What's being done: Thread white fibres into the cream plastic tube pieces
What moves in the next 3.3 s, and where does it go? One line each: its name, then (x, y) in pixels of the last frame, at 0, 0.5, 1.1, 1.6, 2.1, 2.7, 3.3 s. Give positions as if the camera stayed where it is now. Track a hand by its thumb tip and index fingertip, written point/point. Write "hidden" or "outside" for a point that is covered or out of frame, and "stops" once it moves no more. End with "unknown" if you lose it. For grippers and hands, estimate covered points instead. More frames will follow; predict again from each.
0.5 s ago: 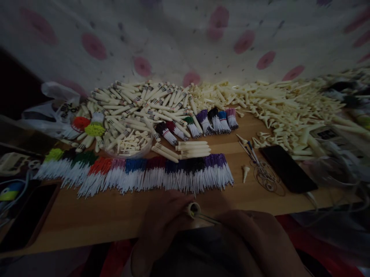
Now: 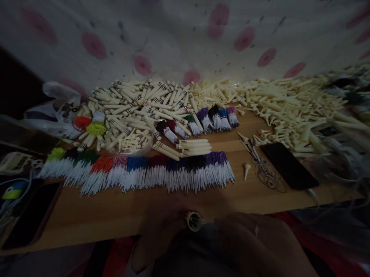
cream plastic slotted tube: (194, 221) (189, 220) (189, 212) (194, 202) (198, 199) (205, 205) (211, 212)
cream plastic flared plug: (247, 170) (247, 170) (247, 170) (247, 170) (247, 186) (246, 222) (229, 219)
metal tweezers: (210, 222) (206, 223) (205, 214) (257, 169) (234, 157) stops
left hand: (186, 218)/(196, 213) (184, 217)/(193, 213) (188, 211)/(195, 203) (193, 203)/(197, 197) (198, 197)/(195, 190) (204, 203)/(203, 197) (209, 212)/(210, 203)
right hand: (218, 239)/(222, 255) (219, 238)/(221, 256) (222, 223)/(214, 226) (253, 175)/(255, 172) (244, 166)/(245, 164) (250, 236)/(257, 216) (227, 224)/(236, 205)

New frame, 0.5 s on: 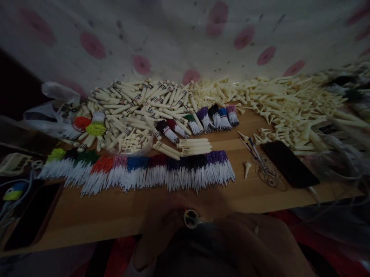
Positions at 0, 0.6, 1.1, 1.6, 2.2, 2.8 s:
cream plastic slotted tube: (191, 219) (190, 211) (195, 201) (199, 197) (206, 204) (212, 211)
cream plastic flared plug: (247, 168) (247, 168) (247, 168) (248, 184) (248, 220) (230, 218)
metal tweezers: (208, 222) (207, 212) (257, 167) (235, 155) stops
left hand: (185, 216)/(195, 212) (189, 210)/(196, 202) (194, 202)/(198, 196) (199, 196)/(196, 189) (205, 202)/(204, 196) (210, 210)/(211, 202)
right hand: (220, 236)/(222, 255) (223, 222)/(215, 225) (254, 174)/(256, 170) (245, 165)/(245, 162) (252, 234)/(258, 214) (229, 222)/(237, 203)

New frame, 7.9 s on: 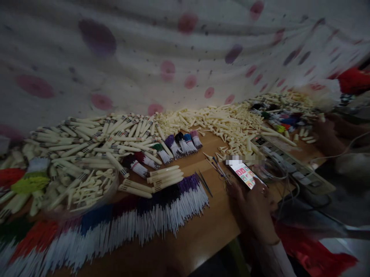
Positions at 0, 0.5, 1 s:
right hand: (233, 180)/(248, 175) (232, 201)/(226, 185) outside/(156, 262)

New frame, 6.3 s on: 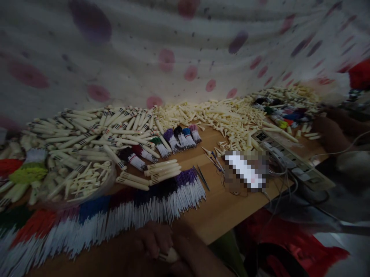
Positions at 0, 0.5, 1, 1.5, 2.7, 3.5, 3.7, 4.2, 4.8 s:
cream plastic slotted tube: (169, 256) (173, 256) (193, 249) hidden (183, 241) (175, 248) (169, 242) (165, 244) (170, 244)
cream plastic flared plug: hidden (170, 246) (194, 239) hidden (183, 228) (172, 221) (162, 220) (150, 227) (150, 249)
left hand: (151, 226)/(162, 217) (165, 229)/(177, 247) (194, 252)/(189, 229) (196, 245)/(196, 241) (174, 222)/(182, 220) (176, 216)/(181, 217) (162, 211)/(172, 222) (146, 216)/(159, 215) (145, 248)/(171, 234)
right hand: (155, 272)/(148, 253) (171, 263)/(150, 245) (193, 216)/(183, 253) (189, 223)/(172, 244) unknown

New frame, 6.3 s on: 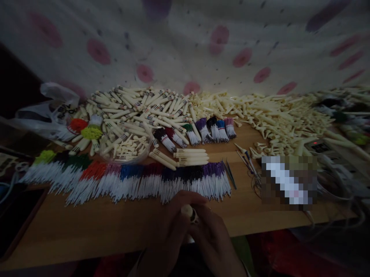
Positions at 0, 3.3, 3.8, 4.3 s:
cream plastic slotted tube: (193, 219) hidden hidden (199, 226)

